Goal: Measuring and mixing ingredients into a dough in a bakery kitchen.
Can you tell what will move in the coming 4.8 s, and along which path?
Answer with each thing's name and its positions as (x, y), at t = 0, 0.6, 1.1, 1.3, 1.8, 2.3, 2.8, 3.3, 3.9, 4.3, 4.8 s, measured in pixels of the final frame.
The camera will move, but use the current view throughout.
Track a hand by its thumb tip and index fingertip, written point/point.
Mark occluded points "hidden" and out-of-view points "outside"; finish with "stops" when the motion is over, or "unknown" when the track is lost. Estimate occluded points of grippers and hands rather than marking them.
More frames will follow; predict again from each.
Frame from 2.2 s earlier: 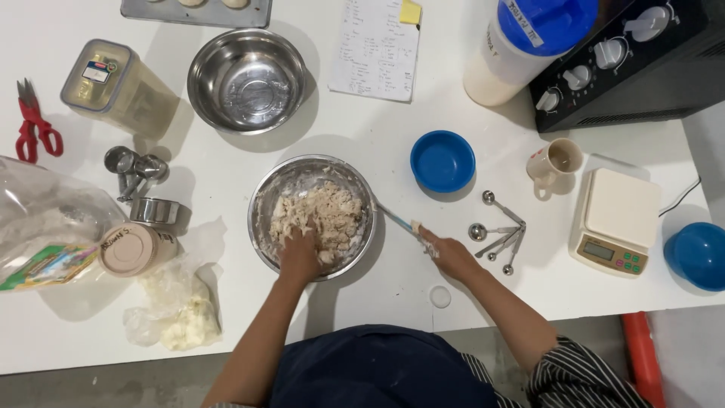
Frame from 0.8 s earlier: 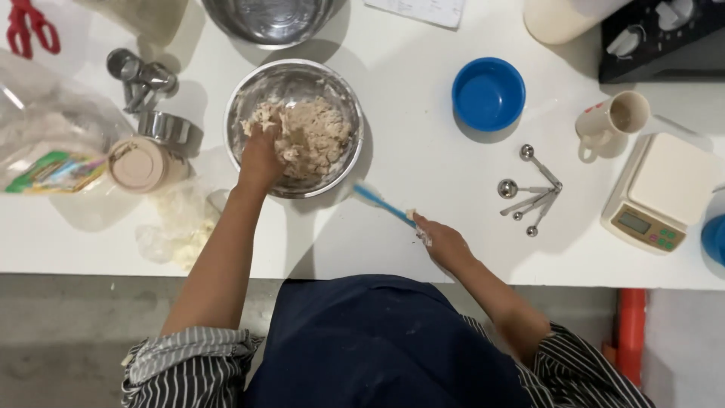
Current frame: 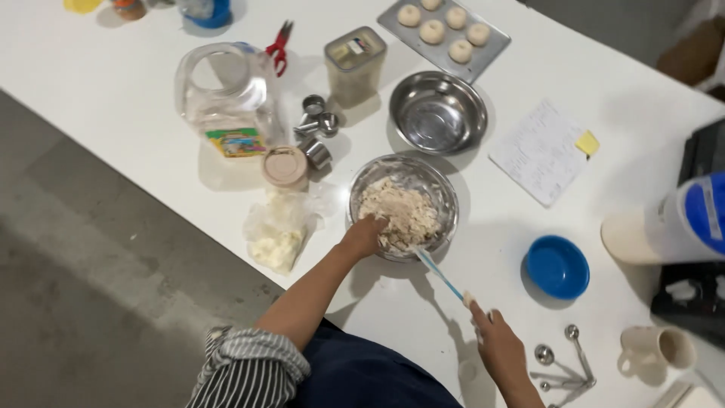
blue spatula with white head: (445, 280) (348, 116) (239, 97) (238, 106) (239, 107) (274, 95) (389, 138) (448, 232) (461, 249) (494, 279) (490, 277)
shaggy dough mixture: (401, 212) (384, 216) (371, 212) (369, 211) (381, 215) (380, 216) (389, 216) (379, 198) (384, 217) (394, 223) (398, 216)
left hand: (382, 242)/(385, 217) (380, 248)/(384, 235) (378, 252)/(387, 243) (377, 253)/(389, 244) (385, 260)/(398, 251) (380, 263)/(395, 253) (390, 243)/(398, 230) (406, 191)/(416, 209) (402, 214)/(415, 216) (389, 203)/(389, 219) (386, 214)/(400, 228)
right hand: (480, 329)/(474, 302) (384, 146)/(387, 119) (243, 77)/(241, 80) (242, 86)/(240, 88) (255, 79)/(247, 77) (305, 82)/(298, 76) (418, 148)/(415, 150) (461, 269)/(475, 267) (470, 290)/(487, 287) (490, 308)/(503, 303) (398, 205)/(389, 212)

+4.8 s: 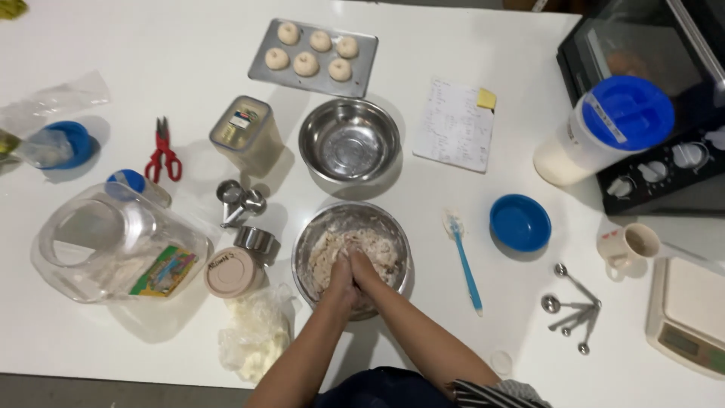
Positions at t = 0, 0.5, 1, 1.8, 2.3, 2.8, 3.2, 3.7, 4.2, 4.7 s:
left hand: (343, 249)/(363, 253) (338, 237)/(352, 243) (345, 232)/(361, 238) (329, 241)/(343, 240) (336, 247)/(352, 249) (329, 236)/(339, 243) (332, 240)/(346, 243) (321, 224)/(362, 227) (335, 237)/(346, 243) (338, 245)/(352, 250)
right hand: (348, 240)/(345, 248) (349, 251)/(338, 260) (363, 209)/(368, 213) (338, 243)/(335, 261) (355, 223)/(347, 234) (344, 229)/(339, 246) (331, 245)/(331, 246) (364, 232)/(360, 228) (348, 242)/(339, 257) (348, 231)/(339, 243)

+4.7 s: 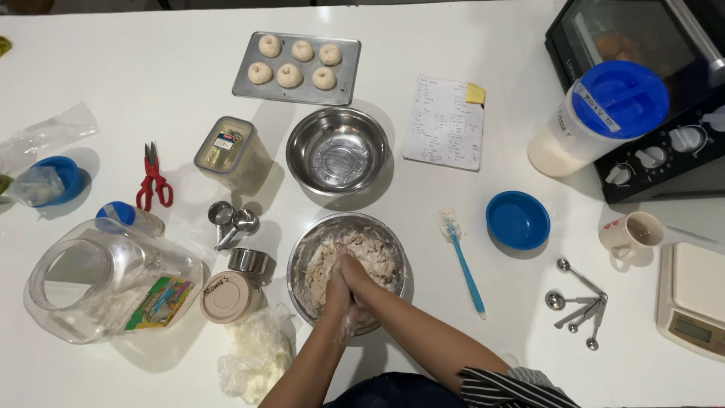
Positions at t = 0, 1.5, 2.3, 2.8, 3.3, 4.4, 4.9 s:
left hand: (333, 265)/(350, 268) (318, 262)/(345, 253) (310, 246)/(347, 255) (339, 266)/(340, 259) (333, 259)/(357, 260) (349, 290)/(338, 266) (319, 259)/(348, 259)
right hand: (342, 250)/(335, 262) (334, 265)/(331, 252) (356, 256)/(340, 262) (329, 264)/(322, 275) (346, 237)/(339, 260) (316, 278)/(321, 255) (342, 251)/(337, 247)

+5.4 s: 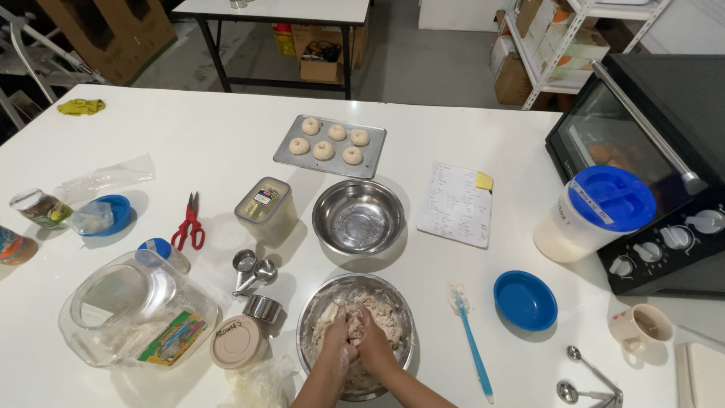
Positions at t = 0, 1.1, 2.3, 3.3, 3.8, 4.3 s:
left hand: (341, 303)/(355, 311) (339, 311)/(363, 313) (340, 309)/(358, 317) (350, 303)/(344, 287) (356, 335)/(355, 304) (339, 346)/(348, 316)
right hand: (354, 338)/(359, 299) (357, 301)/(350, 308) (359, 325)/(360, 316) (362, 338)/(357, 328) (365, 357)/(367, 333) (393, 350)/(384, 318)

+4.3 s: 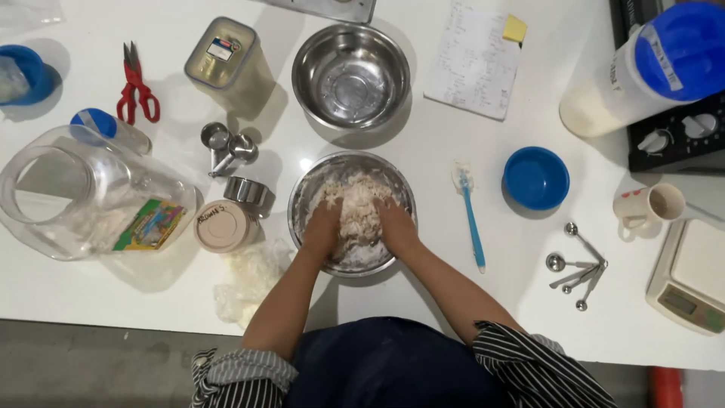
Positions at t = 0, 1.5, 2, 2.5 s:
shaggy dough mixture: (357, 210) (367, 229) (375, 214) (368, 215)
left hand: (330, 229)/(339, 200) (354, 200)/(342, 190) (359, 227)/(355, 209) (355, 233)/(358, 202)
right hand: (386, 233)/(378, 201) (372, 175)/(372, 186) unknown

